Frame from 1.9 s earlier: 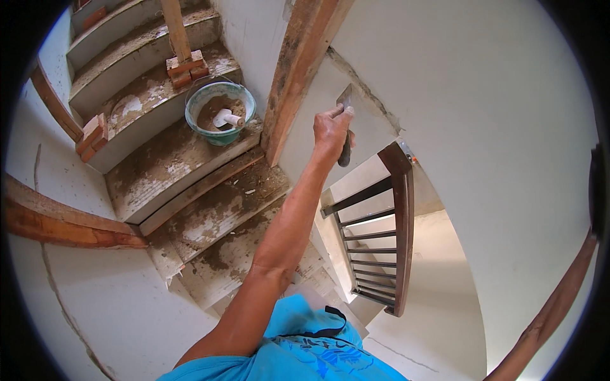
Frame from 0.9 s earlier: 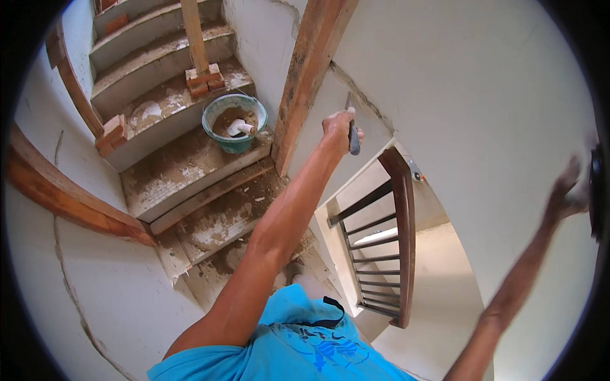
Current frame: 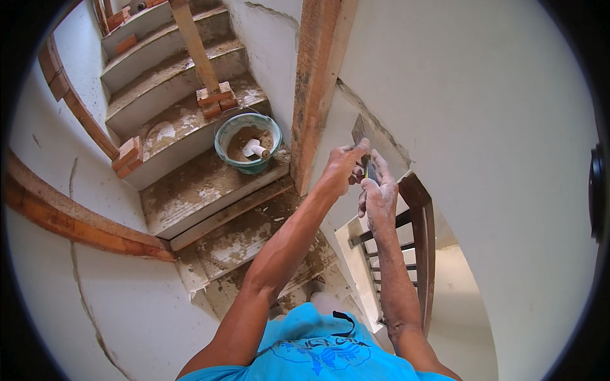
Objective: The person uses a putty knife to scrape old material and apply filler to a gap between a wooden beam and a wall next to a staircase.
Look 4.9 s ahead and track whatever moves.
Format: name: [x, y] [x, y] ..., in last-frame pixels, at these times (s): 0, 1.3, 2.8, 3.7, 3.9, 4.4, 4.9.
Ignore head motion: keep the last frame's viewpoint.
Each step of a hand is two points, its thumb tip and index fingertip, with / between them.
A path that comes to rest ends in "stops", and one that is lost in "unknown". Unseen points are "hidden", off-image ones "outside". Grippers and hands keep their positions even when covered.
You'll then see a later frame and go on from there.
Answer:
putty knife with grey and yellow handle: [365, 155] [363, 153] [358, 155] [357, 146] [359, 154] [347, 132] [347, 140]
left hand: [364, 140]/[365, 157] [350, 125]/[357, 130] [351, 130]/[356, 140] [344, 121]/[350, 128] [346, 124]/[350, 130] [334, 110]/[337, 113] [337, 115]/[340, 117]
right hand: [366, 183]/[372, 156] [369, 173]/[370, 152] [369, 172]/[367, 155] [367, 161]/[363, 144] [367, 164]/[363, 147] [354, 142]/[352, 130] [351, 149]/[352, 134]

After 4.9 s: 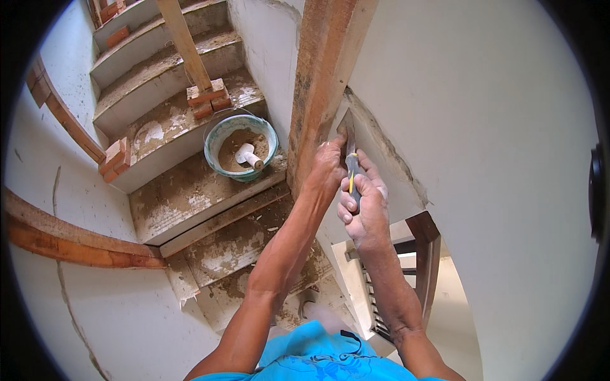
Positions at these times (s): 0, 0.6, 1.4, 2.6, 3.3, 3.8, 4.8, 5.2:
putty knife with grey and yellow handle: [352, 159] [349, 156] [358, 172] [354, 147] [351, 156] [350, 144] [328, 173] [306, 254]
left hand: [341, 127]/[344, 128] [339, 121]/[344, 124] [350, 139]/[355, 148] [339, 122]/[346, 129] [341, 126]/[345, 137] [339, 118]/[341, 126] [319, 150]/[332, 160] [294, 234]/[300, 239]
right hand: [357, 175]/[358, 154] [354, 171]/[357, 150] [368, 193]/[367, 170] [361, 163]/[359, 145] [357, 170]/[357, 151] [358, 158]/[356, 140] [334, 210]/[338, 177] [316, 282]/[314, 253]

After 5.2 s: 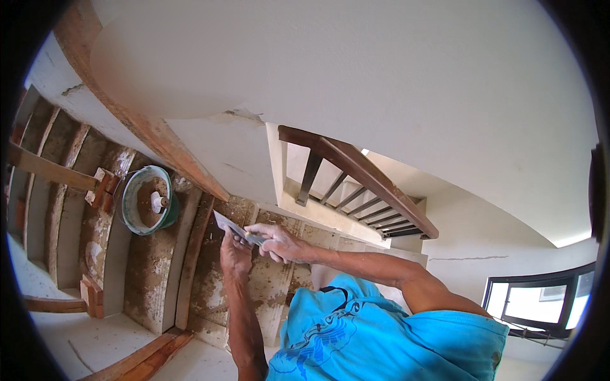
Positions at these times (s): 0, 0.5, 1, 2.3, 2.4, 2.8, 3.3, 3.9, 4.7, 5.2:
putty knife with grey and yellow handle: [244, 234] [249, 246] [233, 259] [230, 179] [231, 173] [238, 157] [230, 148] [232, 143] [228, 137] [227, 144]
left hand: [225, 228]/[234, 227] [241, 246]/[257, 238] [232, 258]/[239, 250] [221, 176]/[234, 167] [225, 170]/[237, 164] [200, 141]/[218, 133] [198, 127]/[207, 128] [200, 121]/[209, 119] stops
right hand: [265, 249]/[246, 229] [266, 255]/[254, 228] [274, 258]/[261, 241] [274, 208]/[259, 180] [263, 204]/[254, 170] [268, 188]/[250, 146] [241, 166]/[227, 138] [235, 153]/[224, 129] [231, 151]/[222, 125] [233, 156]/[225, 129]

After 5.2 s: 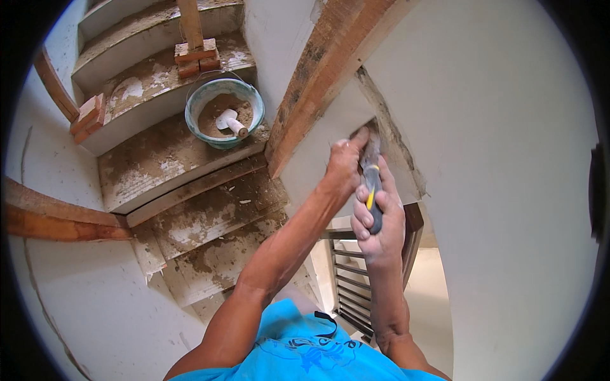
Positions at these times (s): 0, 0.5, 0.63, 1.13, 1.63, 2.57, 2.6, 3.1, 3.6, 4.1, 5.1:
putty knife with grey and yellow handle: [372, 172] [373, 175] [372, 174] [374, 164] [368, 170] [363, 170] [364, 174] [368, 174] [367, 173] [362, 165] [361, 156]
left hand: [365, 125]/[371, 132] [367, 130]/[369, 139] [367, 130]/[368, 139] [365, 118]/[368, 129] [361, 125]/[367, 133] [360, 127]/[360, 138] [361, 129]/[361, 140] [365, 129]/[366, 140] [362, 122]/[366, 134] [360, 120]/[363, 132] [355, 114]/[357, 130]
right hand: [380, 194]/[382, 161] [379, 195]/[382, 163] [379, 196]/[381, 163] [381, 182]/[382, 152] [377, 190]/[378, 159] [372, 192]/[374, 160] [373, 195]/[375, 163] [372, 197]/[377, 164] [373, 193]/[377, 159] [369, 186]/[373, 155] [368, 179]/[370, 148]

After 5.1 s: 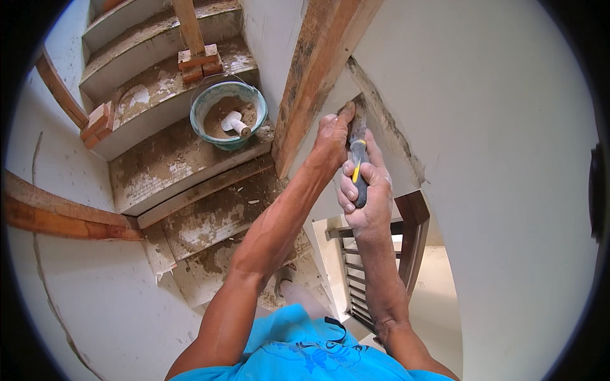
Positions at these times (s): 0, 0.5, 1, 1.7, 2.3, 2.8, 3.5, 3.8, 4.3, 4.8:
putty knife with grey and yellow handle: [358, 148] [367, 166] [362, 156] [359, 144] [349, 119] [355, 139] [347, 128] [348, 135] [339, 116] [349, 131]
left hand: [351, 106]/[355, 122] [360, 113]/[364, 129] [356, 109]/[359, 125] [355, 98]/[355, 114] [342, 84]/[345, 95] [346, 109]/[355, 118] [343, 96]/[348, 108] [349, 102]/[354, 114] [342, 92]/[347, 105] [344, 101]/[348, 117]
right hand: [365, 169]/[367, 138] [367, 185]/[373, 151] [362, 176]/[370, 143] [362, 164]/[366, 132] [353, 135]/[356, 111] [356, 154]/[362, 126] [340, 142]/[353, 114] [341, 147]/[355, 117] [339, 132]/[350, 107] [346, 147]/[358, 121]

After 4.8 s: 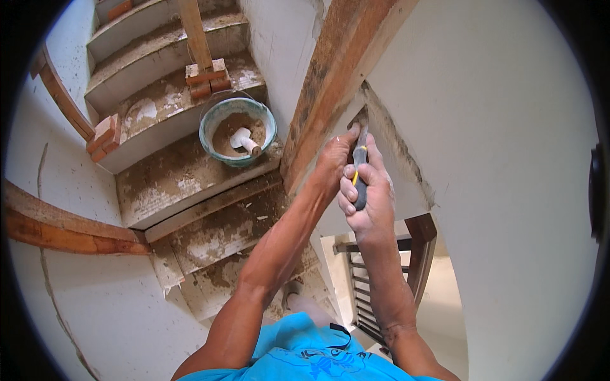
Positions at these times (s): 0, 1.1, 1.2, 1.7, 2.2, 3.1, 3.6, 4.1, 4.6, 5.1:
putty knife with grey and yellow handle: [360, 153] [351, 139] [356, 143] [350, 140] [326, 226] [266, 248] [347, 250] [390, 258] [403, 245] [401, 240]
left hand: [355, 122]/[359, 138] [344, 108]/[352, 122] [349, 106]/[356, 122] [341, 112]/[348, 120] [320, 207]/[331, 220] [265, 246]/[277, 250] [353, 250]/[352, 250] [381, 230]/[393, 235] [403, 212]/[407, 215] [404, 200]/[408, 207]
right hand: [359, 171]/[369, 142] [355, 160]/[360, 128] [359, 164]/[365, 130] [356, 157]/[356, 129] [327, 240]/[331, 213] [504, 318]/[520, 299] [349, 289]/[362, 258] [387, 293]/[393, 259] [404, 274]/[408, 240] [400, 265]/[404, 233]

